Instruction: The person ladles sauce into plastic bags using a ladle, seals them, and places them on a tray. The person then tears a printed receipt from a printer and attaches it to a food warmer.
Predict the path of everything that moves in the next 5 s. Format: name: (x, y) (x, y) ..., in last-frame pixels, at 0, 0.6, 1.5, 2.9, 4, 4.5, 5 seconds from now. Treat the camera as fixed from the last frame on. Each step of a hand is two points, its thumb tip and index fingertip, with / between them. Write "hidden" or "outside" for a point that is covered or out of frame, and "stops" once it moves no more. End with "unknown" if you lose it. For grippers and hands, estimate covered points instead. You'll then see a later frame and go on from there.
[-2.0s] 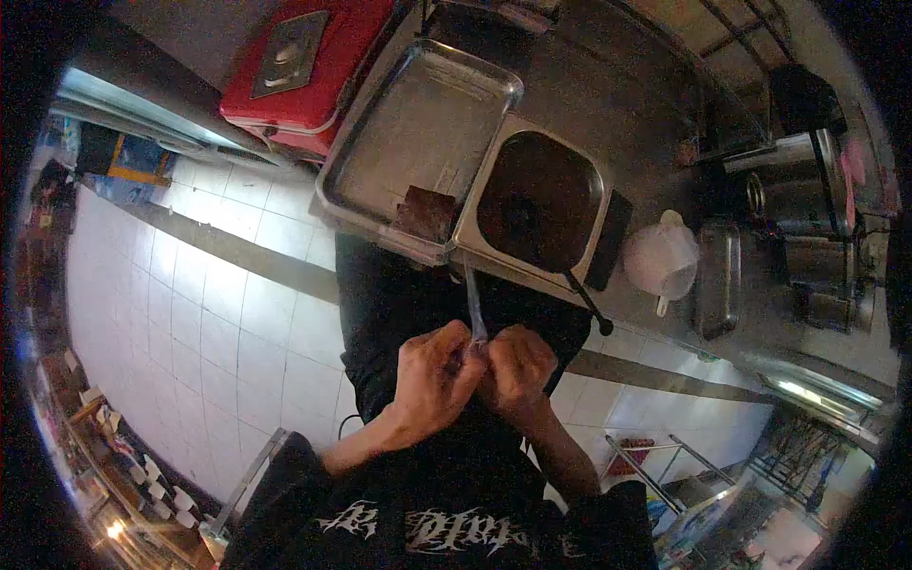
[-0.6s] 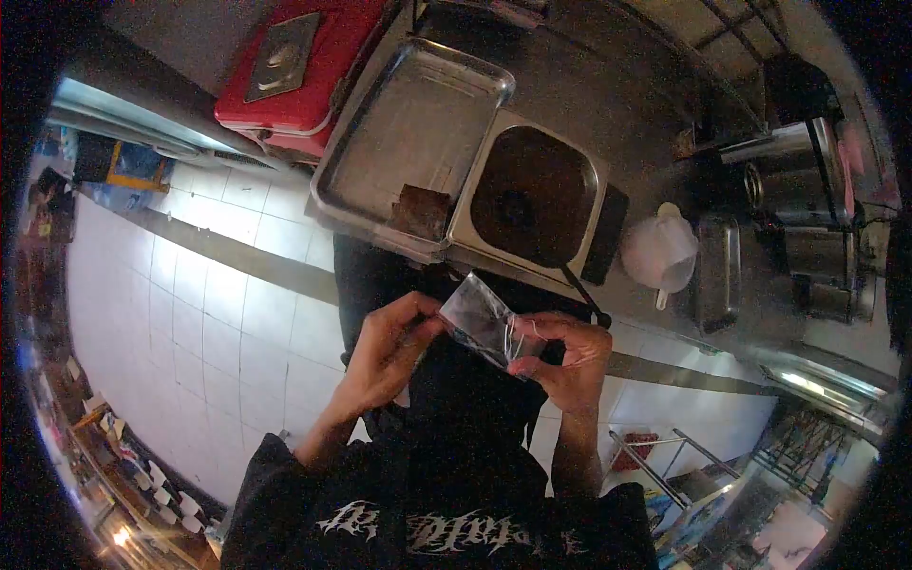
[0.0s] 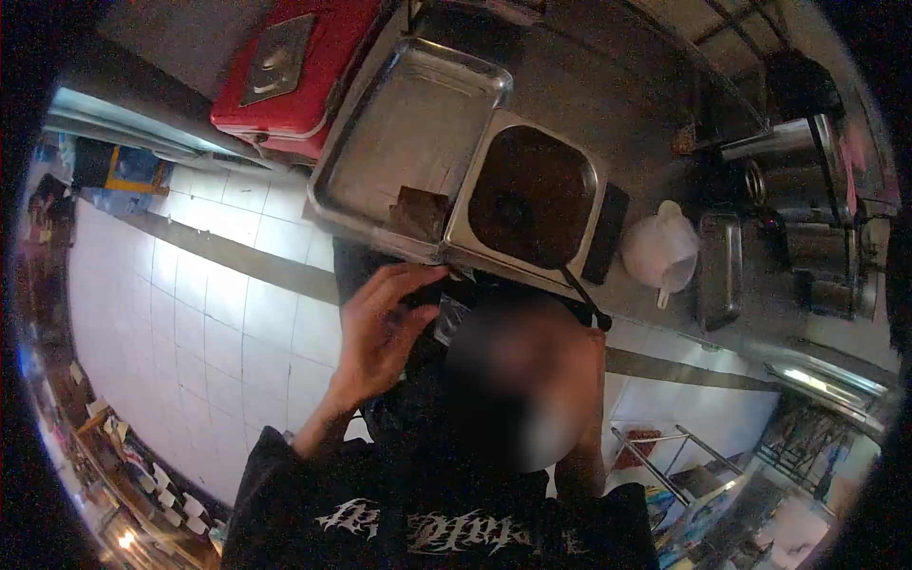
black ladle: (557, 259) (557, 259) (564, 263) (626, 239) (734, 209) (753, 212) (744, 229)
small clear zip bag: (453, 319) (473, 328) (451, 322) (491, 220) (619, 201) (627, 200) (632, 207)
bunch of empty clear zip bags: (396, 356) (392, 317) hidden hidden hidden hidden hidden
left hand: (442, 315)/(438, 272) (476, 358)/(489, 310) (477, 350)/(457, 290) (520, 253)/(493, 167) (653, 243)/(640, 125) (656, 246)/(644, 127) (656, 251)/(649, 125)
right hand: (498, 372)/(513, 333) (518, 336)/(545, 319) (580, 276)/(576, 260) (672, 270)/(678, 262) (778, 258)/(790, 249) (793, 263)/(812, 260) (799, 281)/(810, 282)

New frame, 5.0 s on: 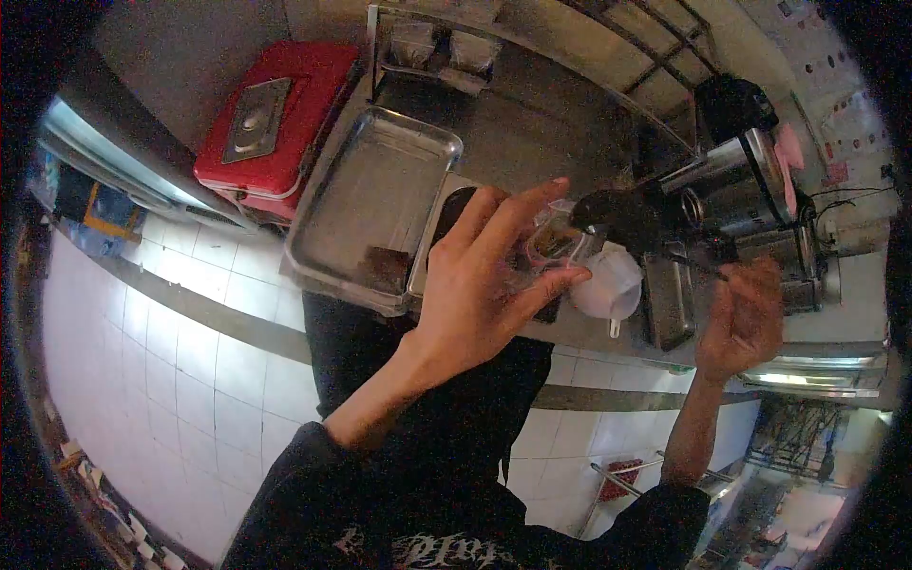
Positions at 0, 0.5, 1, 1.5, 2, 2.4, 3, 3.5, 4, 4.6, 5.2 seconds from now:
black ladle: (661, 248) (666, 247) (663, 248) (645, 239) (530, 300) (526, 299) (519, 297) stops
small clear zip bag: (550, 245) (552, 248) (549, 249) (542, 249) (444, 269) (450, 302) (442, 299) (382, 238) (386, 231) (391, 254) (391, 254)
small clear zip bag: hidden hidden hidden hidden hidden hidden hidden hidden hidden (347, 314) (439, 291)
bunch of empty clear zip bags: hidden hidden hidden hidden hidden hidden hidden hidden hidden (332, 336) (378, 416)
left hand: (575, 277)/(558, 181) (582, 281)/(560, 189) (583, 282)/(560, 190) (572, 279)/(550, 192) (462, 290)/(431, 222) (466, 310)/(442, 247) (416, 296)/(417, 287) (351, 227)/(351, 215) (322, 211)/(320, 204) (322, 275)/(319, 261) (395, 360)/(379, 353)
right hand: (721, 280)/(730, 278) (728, 284)/(738, 279) (720, 282)/(733, 280) (697, 281)/(707, 276) (555, 331)/(564, 321) (476, 318)/(466, 302) (464, 300)/(452, 267) (386, 226)/(375, 195) (383, 215)/(389, 207) (357, 352)/(351, 339) (456, 339)/(457, 329)

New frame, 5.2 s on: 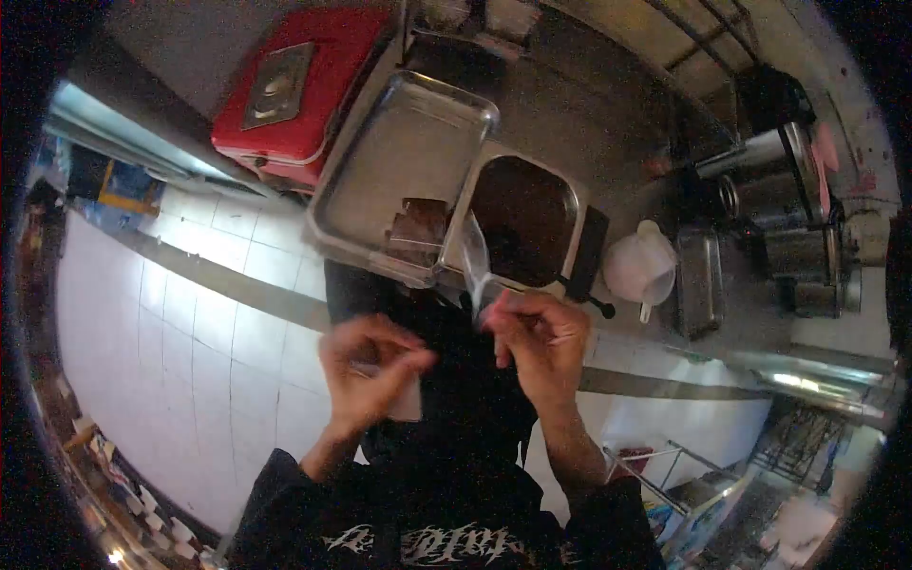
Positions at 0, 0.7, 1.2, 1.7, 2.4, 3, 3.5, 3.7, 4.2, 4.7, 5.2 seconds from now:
black ladle: (561, 281) (561, 281) (561, 281) (561, 281) (561, 281) (561, 281) (561, 281) (561, 281) (552, 263) (551, 282) (557, 275)
small clear zip bag: (476, 265) (529, 307) (511, 318) (502, 310) (497, 350) (492, 362) (478, 343) (484, 346) (447, 340) (433, 336) (422, 327)
bunch of empty clear zip bags: (403, 399) hidden hidden (400, 346) (413, 372) (425, 394) (394, 340) (400, 332) hidden hidden hidden
left hand: (425, 338)/(408, 330) (498, 356)/(498, 338) (493, 359)/(482, 359) (488, 342)/(473, 347) (456, 342)/(445, 348) (460, 339)/(463, 332) (485, 376)/(518, 335) (487, 378)/(501, 328) (469, 366)/(444, 314) (458, 359)/(432, 311) (448, 350)/(421, 303)
right hand: (493, 317)/(493, 306) (501, 360)/(511, 346) (484, 364)/(502, 359) (517, 336)/(523, 343) (518, 377)/(536, 340) (511, 393)/(530, 348) (504, 381)/(521, 353) (520, 364)/(543, 343) (579, 279)/(589, 269) (566, 285)/(567, 278) (569, 279)/(573, 279)

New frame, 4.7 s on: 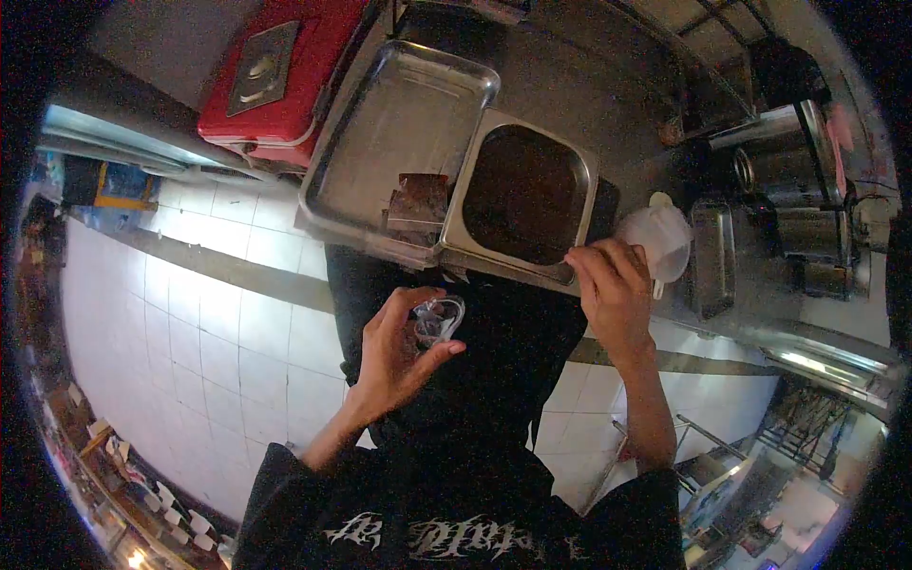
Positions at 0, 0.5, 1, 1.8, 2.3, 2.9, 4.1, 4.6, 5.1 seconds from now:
black ladle: (561, 259) (567, 251) (610, 226) (694, 196) (716, 199) (735, 220) (722, 216) (690, 201) (591, 248)
small clear zip bag: (436, 322) (425, 313) (450, 239) (572, 197) (585, 200) (592, 197) (584, 204) (563, 203) (479, 228)
left hand: (464, 346)/(434, 295) (453, 337)/(422, 287) (480, 266)/(443, 195) (610, 236)/(584, 128) (631, 239)/(605, 123) (636, 245)/(613, 122) (629, 248)/(604, 128) (599, 245)/(570, 142) (511, 257)/(468, 173)
right hand: (577, 262)/(578, 255) (580, 256)/(584, 256) (653, 252)/(657, 246) (744, 231)/(753, 221) (759, 239)/(778, 229) (787, 259)/(803, 260) (779, 254)/(793, 258) (730, 244)/(747, 239) (616, 279)/(629, 268)

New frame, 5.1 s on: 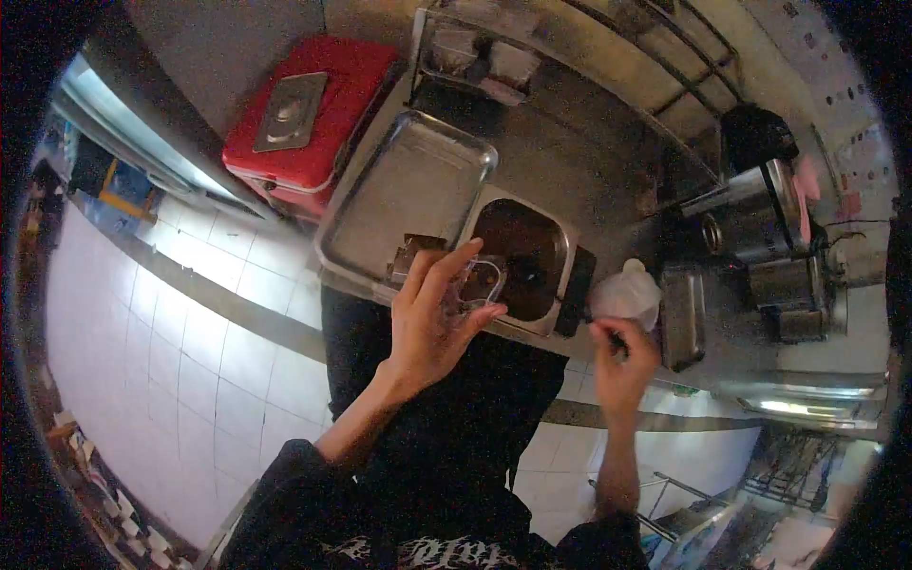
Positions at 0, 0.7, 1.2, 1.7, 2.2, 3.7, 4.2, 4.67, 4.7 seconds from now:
black ladle: (567, 306) (548, 310) stops
small clear zip bag: (475, 285) (475, 318) (490, 321) (438, 249) (422, 253) stops
small clear zip bag: hidden hidden hidden hidden hidden (426, 382) (430, 402) (471, 369) (471, 364)
bunch of empty clear zip bags: hidden (422, 373) hidden hidden hidden (421, 393) (422, 401) (441, 413) (443, 412)
left hand: (501, 309)/(473, 239) (454, 332)/(444, 309) (455, 323)/(458, 316) (409, 249)/(412, 232) (412, 204)/(413, 196) (415, 351)/(426, 336) (427, 367)/(430, 359) (466, 401)/(468, 392) (473, 402)/(474, 391)
right hand: (589, 333)/(601, 323) (506, 331)/(503, 320) (509, 331)/(516, 284) (461, 248)/(449, 188) (423, 331)/(441, 285) (438, 425)/(434, 404) (451, 431)/(457, 421) (487, 403)/(487, 400) (486, 404)/(485, 400)

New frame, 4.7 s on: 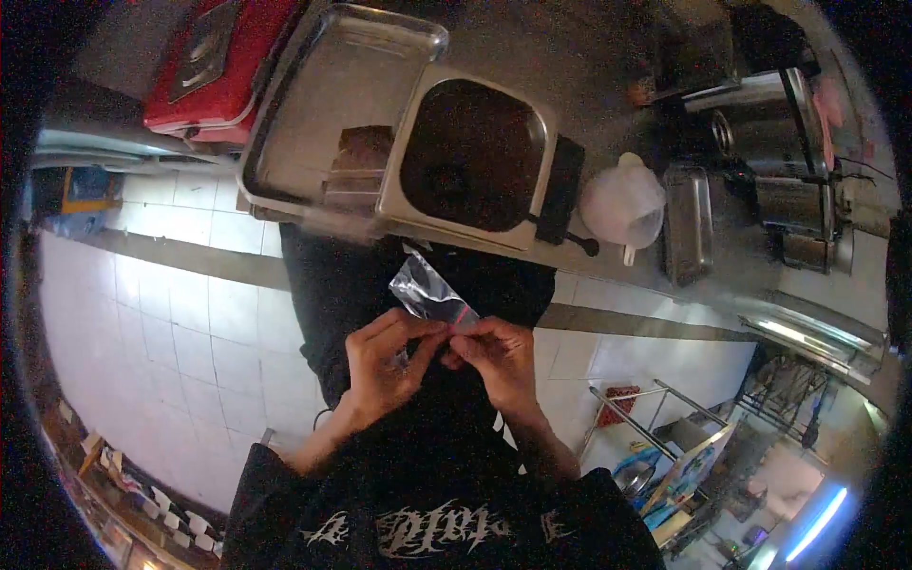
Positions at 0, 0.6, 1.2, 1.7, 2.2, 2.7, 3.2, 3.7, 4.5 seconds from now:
small clear zip bag: (430, 292) (471, 298) (448, 291) (457, 291) (437, 288) (458, 309) (469, 324) (452, 316) (458, 324)
left hand: (436, 340)/(435, 327) (445, 331)/(437, 333) (473, 349)/(468, 377) (447, 315)/(433, 305) (402, 292)/(385, 275) (427, 317)/(431, 298) (450, 325)/(447, 340) (394, 290)/(408, 272) (439, 307)/(454, 292)
right hand: (455, 339)/(454, 334) (458, 339)/(458, 333) (428, 306)/(421, 305) (460, 317)/(466, 296) (472, 322)/(472, 308) (490, 342)/(487, 319) (485, 342)/(488, 308) (485, 358)/(487, 314) (474, 350)/(479, 321)

